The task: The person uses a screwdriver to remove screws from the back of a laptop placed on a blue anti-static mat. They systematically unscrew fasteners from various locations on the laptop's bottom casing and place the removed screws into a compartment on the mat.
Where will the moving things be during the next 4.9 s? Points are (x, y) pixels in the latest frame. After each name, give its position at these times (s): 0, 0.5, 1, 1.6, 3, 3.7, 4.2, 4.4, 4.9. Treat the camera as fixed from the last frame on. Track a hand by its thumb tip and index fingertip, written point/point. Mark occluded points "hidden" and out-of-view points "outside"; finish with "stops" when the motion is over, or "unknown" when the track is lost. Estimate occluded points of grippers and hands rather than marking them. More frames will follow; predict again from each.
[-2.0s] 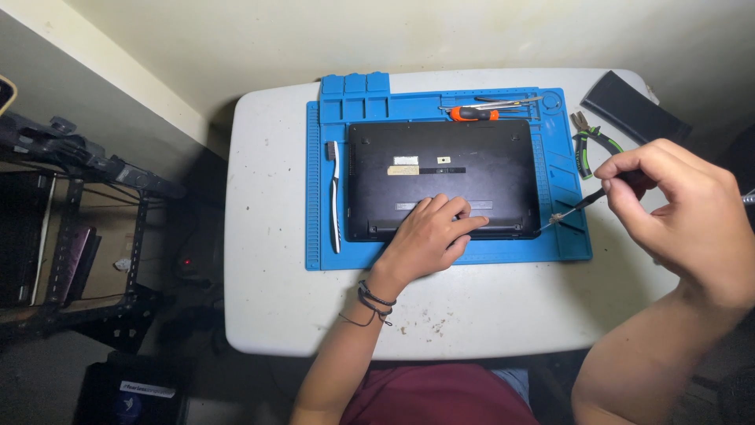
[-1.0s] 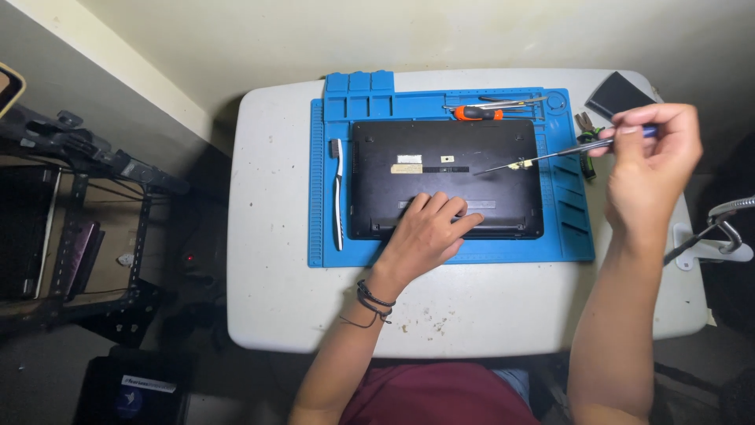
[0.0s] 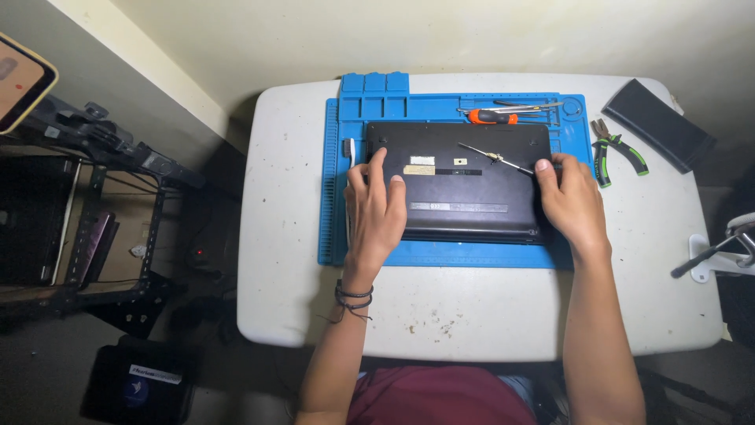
black screwdriver with blue cap: (519, 168) (519, 158) (525, 156) (536, 182) (426, 226) (415, 193) (390, 198) (392, 188) (394, 179)
left hand: (395, 181)/(384, 154) (375, 183)/(366, 152) (394, 177)/(385, 145) (383, 172)/(386, 148) (388, 166)/(383, 144) (381, 171)/(392, 158) (383, 168)/(380, 167) (386, 174)/(386, 146) (382, 171)/(385, 149)
right hand: (544, 162)/(553, 161) (543, 157)/(555, 162) (546, 156)/(550, 167) (575, 173)/(582, 167) (449, 240)/(430, 231) (468, 174)/(421, 162) (425, 198)/(393, 200) (416, 201)/(375, 183) (382, 189)/(396, 168)

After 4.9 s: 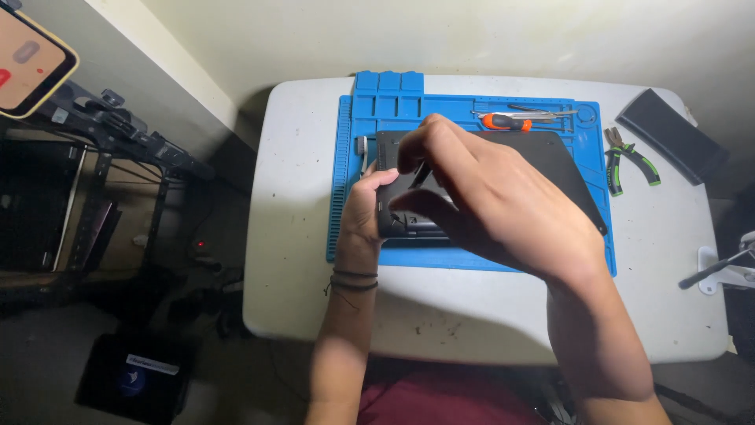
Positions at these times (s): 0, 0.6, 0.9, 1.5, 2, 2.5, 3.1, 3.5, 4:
black screwdriver with blue cap: (419, 179) (417, 186) (418, 184) (422, 177) (422, 184) (423, 188) (438, 177) (515, 143) (539, 157)
right hand: (406, 189)/(421, 169) (427, 183)/(427, 186) (433, 179)/(425, 176) (424, 189)/(432, 168) (443, 187)/(434, 178) (432, 189)/(433, 183) (441, 174)/(459, 162) (549, 115)/(570, 110) (582, 140)/(598, 141)

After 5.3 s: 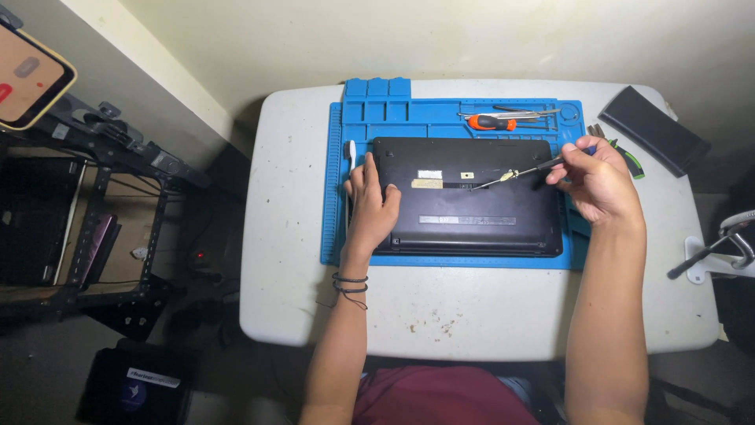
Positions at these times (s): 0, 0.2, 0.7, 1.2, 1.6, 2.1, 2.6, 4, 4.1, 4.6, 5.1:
black screwdriver with blue cap: (534, 169) (530, 167) (528, 163) (516, 161) (517, 159) (514, 159) (500, 163) (539, 180) (540, 180) (538, 185) (528, 175)
left hand: (391, 185)/(369, 155) (392, 187)/(370, 157) (388, 187)/(368, 158) (406, 189)/(400, 157) (439, 186)/(446, 187) (441, 189)/(443, 188) (457, 180)/(460, 177) (457, 243)/(470, 226) (457, 244)/(468, 228) (457, 237)/(468, 230) (463, 241)/(484, 215)
right hand: (565, 150)/(583, 148) (563, 147)/(580, 145) (562, 142)/(578, 142) (556, 138)/(571, 137) (552, 131)/(563, 130) (546, 132)/(558, 130) (528, 134)/(542, 131) (568, 154)/(582, 153) (569, 154)/(583, 154) (565, 156)/(574, 157) (556, 158)/(560, 154)

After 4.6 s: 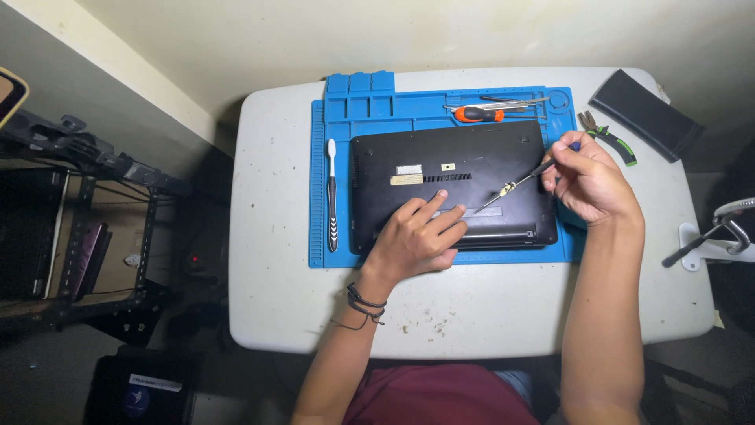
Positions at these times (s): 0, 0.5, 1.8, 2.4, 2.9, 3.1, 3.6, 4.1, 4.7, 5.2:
black screwdriver with blue cap: (528, 177) (518, 167) (661, 176) (676, 184) (673, 184) (673, 185) (671, 184) (665, 160) (660, 155) (651, 155)
left hand: (446, 236)/(457, 228) (453, 239)/(472, 213) (472, 211)/(479, 209) (475, 209)/(481, 207) (475, 207)/(481, 207) stops
right hand: (555, 147)/(564, 147) (546, 148)/(550, 144) (739, 133)/(714, 182) outside/(735, 149) (753, 141)/(725, 184) (754, 142)/(727, 184) (749, 139)/(729, 194) (716, 125)/(730, 94) (729, 126)/(738, 80) (685, 122)/(718, 82)

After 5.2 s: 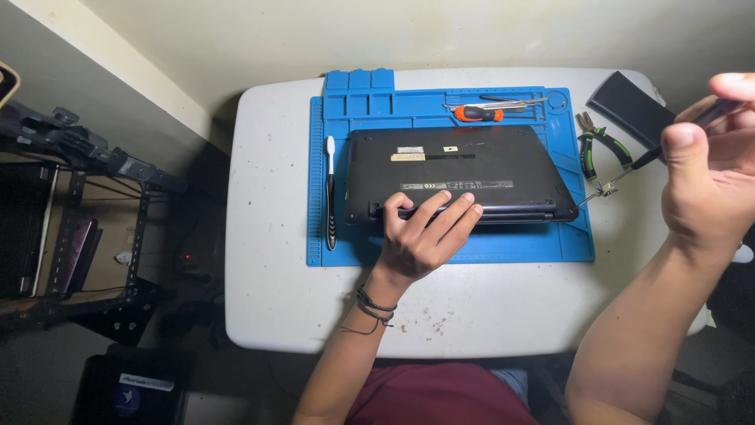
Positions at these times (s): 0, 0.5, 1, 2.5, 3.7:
right hand: (684, 123)/(717, 84) (691, 113)/(712, 81) (720, 111)/(706, 78) (693, 108)/(697, 77) (673, 120)/(693, 93)

